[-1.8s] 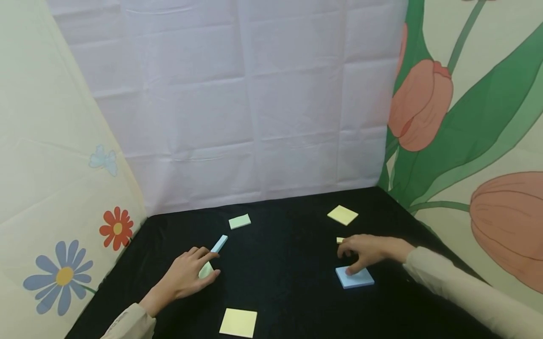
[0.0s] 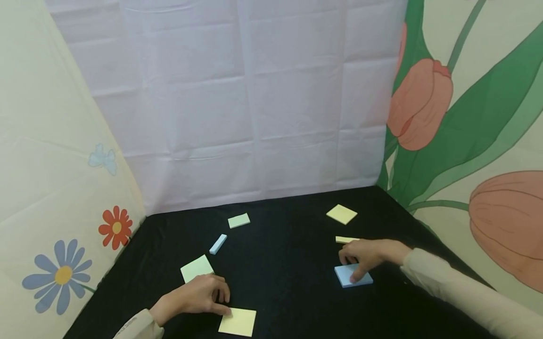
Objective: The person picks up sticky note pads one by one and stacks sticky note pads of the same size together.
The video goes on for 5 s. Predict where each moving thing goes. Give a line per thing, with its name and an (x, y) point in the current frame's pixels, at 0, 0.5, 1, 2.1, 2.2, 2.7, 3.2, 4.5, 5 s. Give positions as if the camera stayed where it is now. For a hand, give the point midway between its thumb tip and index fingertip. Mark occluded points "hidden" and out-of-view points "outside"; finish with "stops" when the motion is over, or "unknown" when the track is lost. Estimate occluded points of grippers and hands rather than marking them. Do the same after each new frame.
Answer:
yellow rectangular sticky note pad: (238, 322) (238, 322) (237, 321) (237, 320) (237, 319) (237, 308) (240, 303) (244, 300) (245, 299)
left hand: (240, 309) (239, 313) (239, 314) (239, 312) (239, 310) (246, 298) (251, 285) (255, 285) (257, 285)

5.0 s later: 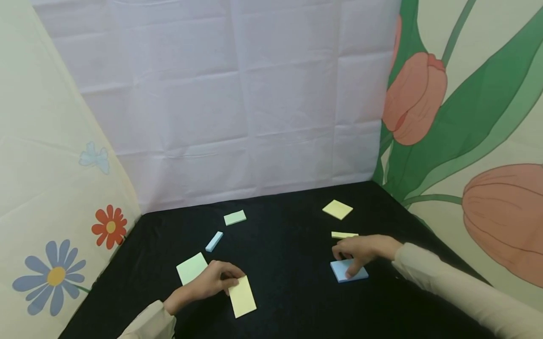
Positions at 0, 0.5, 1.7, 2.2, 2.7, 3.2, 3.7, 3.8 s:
yellow rectangular sticky note pad: (242, 296) (247, 295) (264, 280) (260, 271) (254, 267) stops
left hand: (254, 281) (259, 280) (277, 264) (272, 257) (266, 253) (266, 254) (271, 260) (270, 262)

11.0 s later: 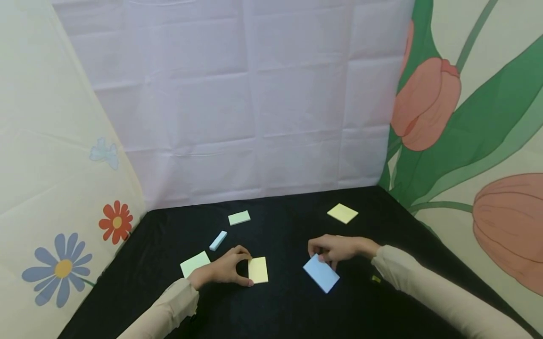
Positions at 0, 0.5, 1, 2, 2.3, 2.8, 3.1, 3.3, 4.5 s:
blue rectangular sticky note pad: (322, 273) (314, 271) (303, 272) (286, 260) (281, 261) (273, 263) (270, 262) (267, 263) (259, 267)
right hand: (326, 260) (318, 259) (310, 260) (296, 249) (291, 250) (284, 251) (282, 251) (280, 252) (271, 258)

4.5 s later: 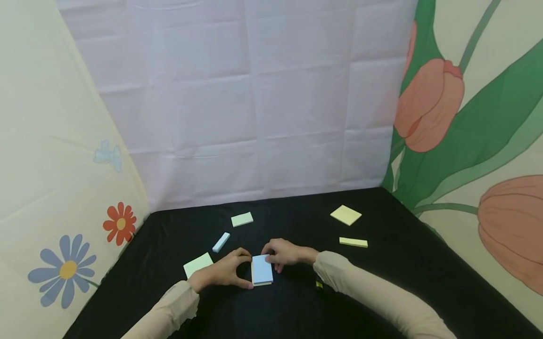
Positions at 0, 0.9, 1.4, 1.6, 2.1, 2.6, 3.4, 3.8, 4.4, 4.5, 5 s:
right hand: (274, 259) (272, 262) (273, 274) (273, 274) (272, 274) (271, 274) (272, 275) (270, 271) (266, 255) (266, 254) (264, 250)

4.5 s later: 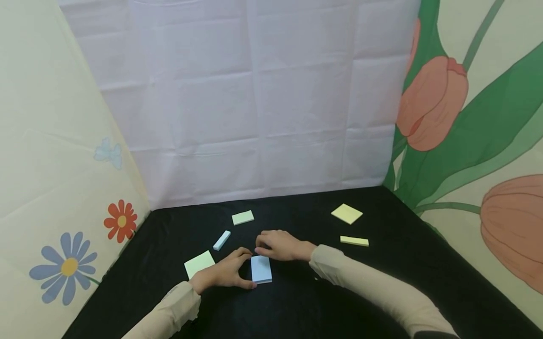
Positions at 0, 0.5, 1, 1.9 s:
right hand: (267, 252) (265, 249) (260, 241) (254, 225)

